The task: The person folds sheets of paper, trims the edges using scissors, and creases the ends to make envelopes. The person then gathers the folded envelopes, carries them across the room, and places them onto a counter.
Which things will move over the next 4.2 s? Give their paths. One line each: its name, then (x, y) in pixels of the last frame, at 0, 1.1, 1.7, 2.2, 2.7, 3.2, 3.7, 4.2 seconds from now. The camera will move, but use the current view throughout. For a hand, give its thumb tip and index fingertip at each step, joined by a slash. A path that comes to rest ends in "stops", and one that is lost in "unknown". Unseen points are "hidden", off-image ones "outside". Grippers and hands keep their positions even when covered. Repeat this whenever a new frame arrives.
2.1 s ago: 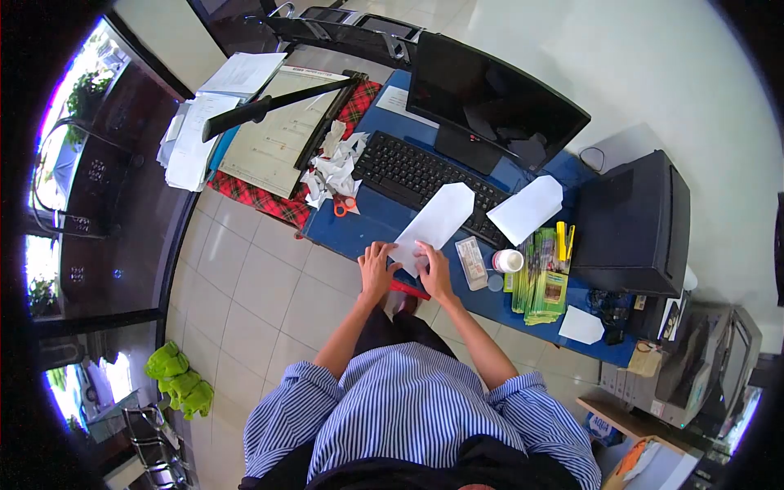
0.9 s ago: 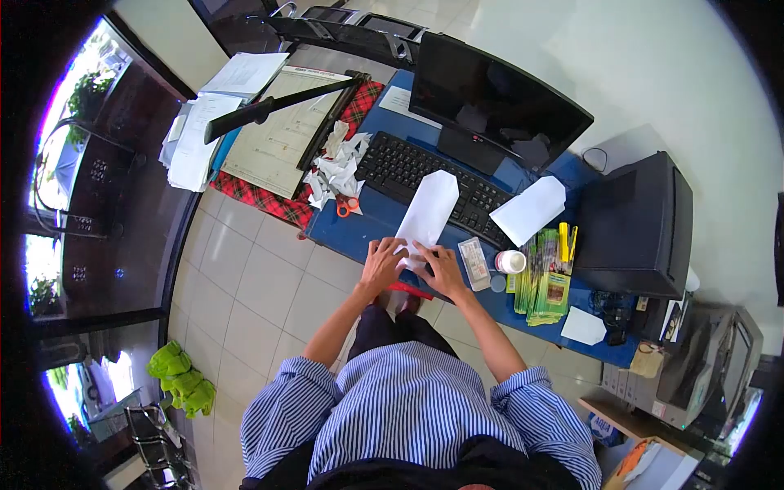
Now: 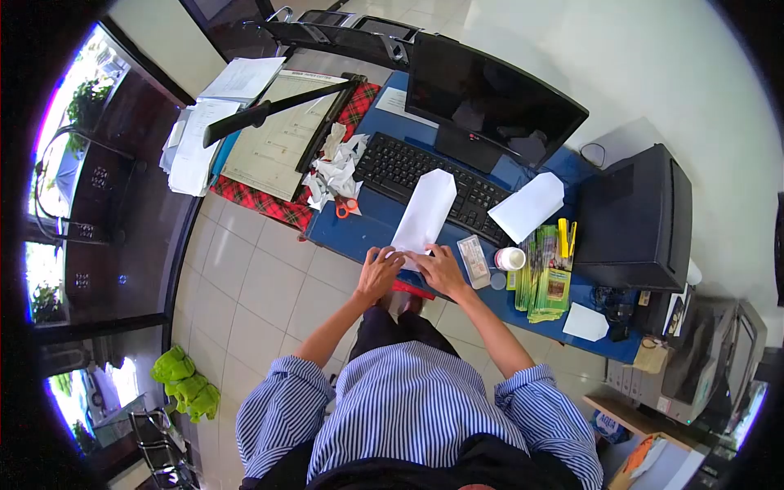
left hand: (399, 269)/(403, 262) (398, 266)/(403, 258) (399, 268)/(405, 257) (399, 266)/(406, 254) (399, 267)/(404, 258) (395, 268)/(400, 260) (395, 267)/(400, 260) (403, 261)/(406, 247)
right hand: (421, 263)/(411, 248) (495, 263)/(503, 253) (496, 261)/(510, 261) (505, 259)/(514, 254) (427, 251)/(418, 240) (417, 252)/(406, 247) (423, 261)/(415, 256) (413, 268)/(418, 248)

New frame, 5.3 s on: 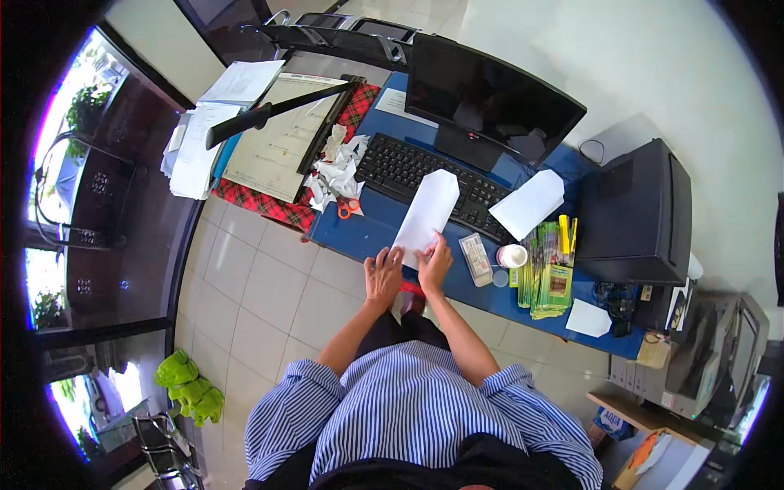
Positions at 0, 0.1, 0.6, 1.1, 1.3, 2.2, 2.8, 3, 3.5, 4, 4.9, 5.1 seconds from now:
white paper envelope: (426, 216) (427, 215) (427, 217) (424, 219) (424, 219) (413, 232) (434, 221) (416, 212) (312, 198) (300, 184) (305, 181) (305, 181)
orange-handled scissors: (347, 207) (347, 207) (347, 207) (347, 207) (347, 207) (347, 207) (347, 207) (347, 207) (351, 210) (356, 213) (350, 180) (353, 181)
left hand: (399, 267)/(400, 248) (401, 269)/(399, 248) (410, 284)/(401, 254) (398, 284)/(393, 250) (400, 282)/(396, 249) (401, 234)/(409, 231) (429, 236)/(422, 214) (418, 225)/(406, 203) (309, 208)/(306, 198) (295, 191)/(295, 186) (299, 187)/(301, 180) (299, 186)/(301, 179)
right hand: (417, 252)/(434, 232) (418, 251)/(434, 232) (415, 260)/(435, 241) (426, 259)/(451, 239) (428, 248)/(457, 231) (421, 260)/(457, 246) (447, 229)/(479, 212) (428, 216)/(447, 199) (343, 207)/(340, 196) (355, 216)/(357, 201) (358, 200)/(354, 175) (363, 199)/(358, 174)

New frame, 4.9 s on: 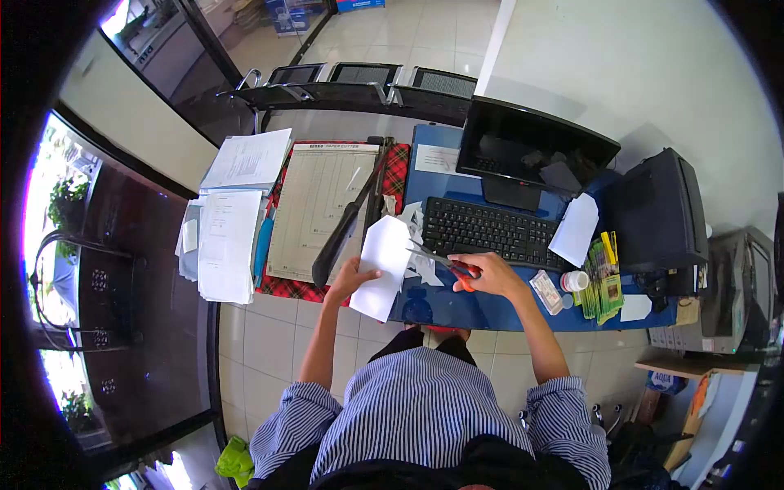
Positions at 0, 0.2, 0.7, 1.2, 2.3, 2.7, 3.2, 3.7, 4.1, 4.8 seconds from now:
white paper envelope: (381, 267) (382, 267) (387, 267) (396, 268) (404, 262) (404, 264) (404, 264) (395, 265) (387, 268) (376, 270)
orange-handled scissors: (450, 265) (452, 265) (457, 266) (468, 264) (463, 257) (457, 257) (452, 254) (437, 250) (423, 248) (418, 258)
left hand: (379, 276)/(372, 265) (380, 276)/(373, 265) (384, 276)/(377, 264) (392, 276)/(386, 265) (400, 270)/(394, 265) (400, 273)/(393, 267) (400, 272)/(392, 266) (391, 274)/(383, 267) (383, 277)/(376, 270) (375, 276)/(370, 274)
right hand: (466, 282)/(452, 259) (469, 280)/(456, 257) (470, 285)/(460, 257) (480, 283)/(472, 252) (474, 278)/(467, 250) (467, 276)/(462, 250) (463, 271)/(456, 247) (448, 263)/(440, 242) (438, 257)/(427, 244) (424, 262)/(427, 255)

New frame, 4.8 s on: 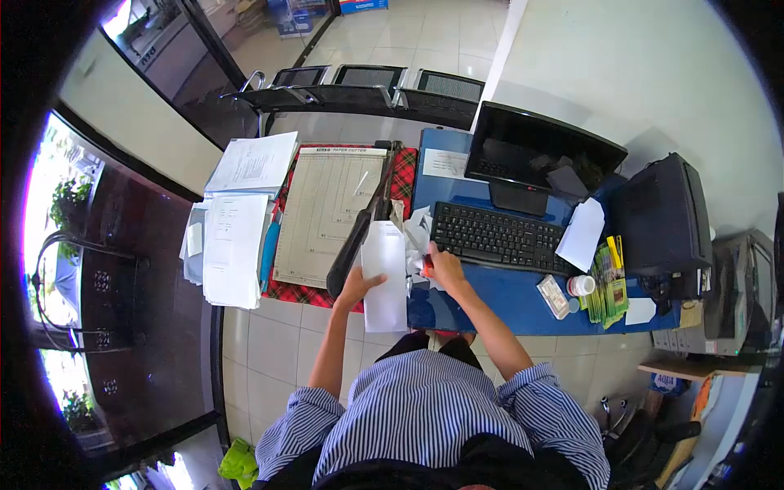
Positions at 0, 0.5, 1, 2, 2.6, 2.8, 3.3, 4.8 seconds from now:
white paper envelope: (385, 276) (449, 263) (587, 248) (581, 239) hidden hidden hidden hidden
stack of white envelopes: (581, 234) (581, 234) (583, 235) (587, 238) (617, 262) (629, 279) (674, 311) (715, 289)
left hand: (384, 281)/(379, 279) (447, 259)/(444, 260) (556, 250)/(549, 248) (568, 248)/(556, 241) (612, 253)/(604, 250) (626, 263)/(617, 264) (660, 302)/(655, 299) (704, 293)/(703, 284)
right hand: (432, 268)/(436, 260) (464, 283)/(468, 260) (580, 267)/(598, 258) (596, 245)/(610, 236) (618, 270)/(625, 256) (628, 287)/(639, 273) (671, 323)/(676, 317) (707, 283)/(711, 284)

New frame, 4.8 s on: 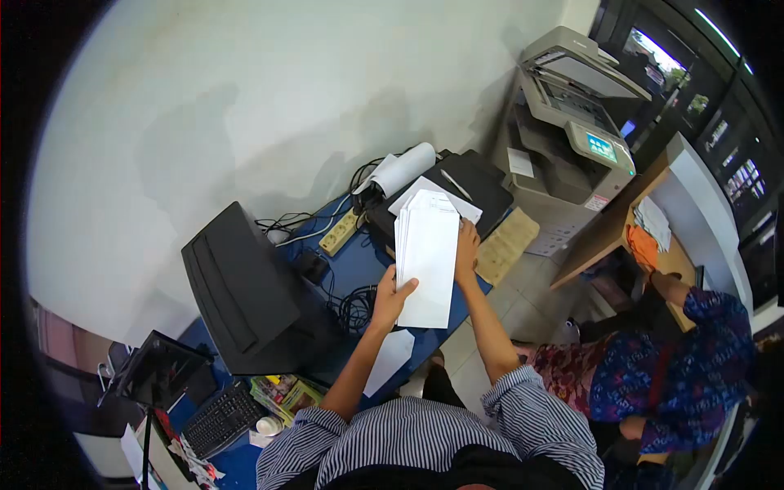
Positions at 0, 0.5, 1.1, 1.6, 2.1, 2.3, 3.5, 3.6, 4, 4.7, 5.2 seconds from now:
stack of white envelopes: (426, 258) (450, 235) (430, 230) (431, 235) (423, 249) (414, 266) (377, 366) (375, 371) (360, 385) (258, 427) (238, 420)
smartphone in patterned case: hidden hidden (449, 208) (450, 197) (444, 194) (436, 213) (447, 207) (447, 206) (445, 209) (433, 224) (433, 224)
left hand: (414, 282)/(408, 268) (444, 259)/(437, 248) (435, 252)/(424, 244) (434, 258)/(423, 251) (423, 273)/(413, 265) (415, 292)/(405, 283) (379, 394)/(365, 377) (378, 398)/(364, 381) (362, 413)/(351, 395) (267, 448)/(259, 437) (249, 438)/(241, 428)
right hand: (446, 231)/(457, 220) (435, 226)/(443, 215) (448, 232)/(456, 209) (457, 208)/(454, 199) (451, 209)/(450, 199) (438, 230)/(445, 206) (460, 211)/(454, 196) (461, 210)/(456, 196) (457, 214)/(454, 198) (331, 330)/(327, 322) (252, 422)/(250, 409)

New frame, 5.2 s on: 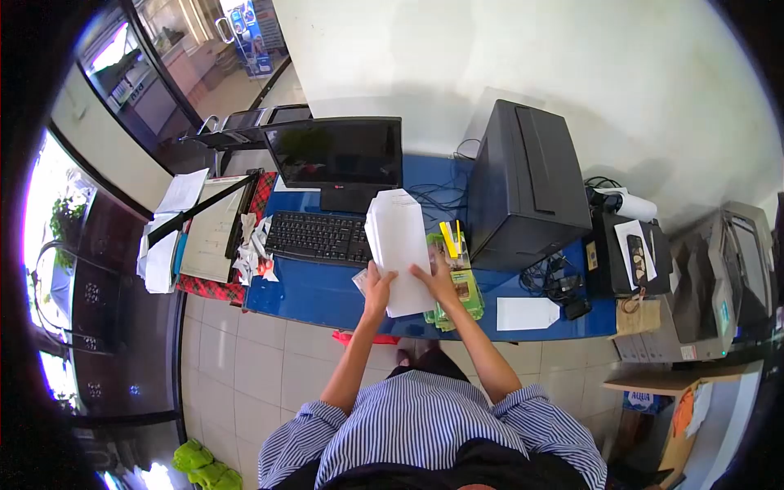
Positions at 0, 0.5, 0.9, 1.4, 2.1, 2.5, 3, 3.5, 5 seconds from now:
stack of white envelopes: (399, 252) (392, 249) (381, 249) (342, 264) (332, 253) (334, 251) (342, 253) (350, 259) (492, 360)
left hand: (392, 275)/(387, 261) (373, 247)/(375, 246) (359, 244)/(368, 242) (325, 283)/(334, 279) (315, 267)/(324, 263) (316, 258)/(329, 255) (324, 261)/(338, 256) (330, 267)/(340, 263) (497, 346)/(498, 326)
right hand: (416, 266)/(423, 254) (404, 262)/(407, 251) (390, 257)/(394, 249) (348, 276)/(356, 270) (342, 259)/(351, 252) (347, 259)/(351, 253) (357, 262)/(358, 257) (362, 268)/(365, 262) (489, 367)/(510, 353)

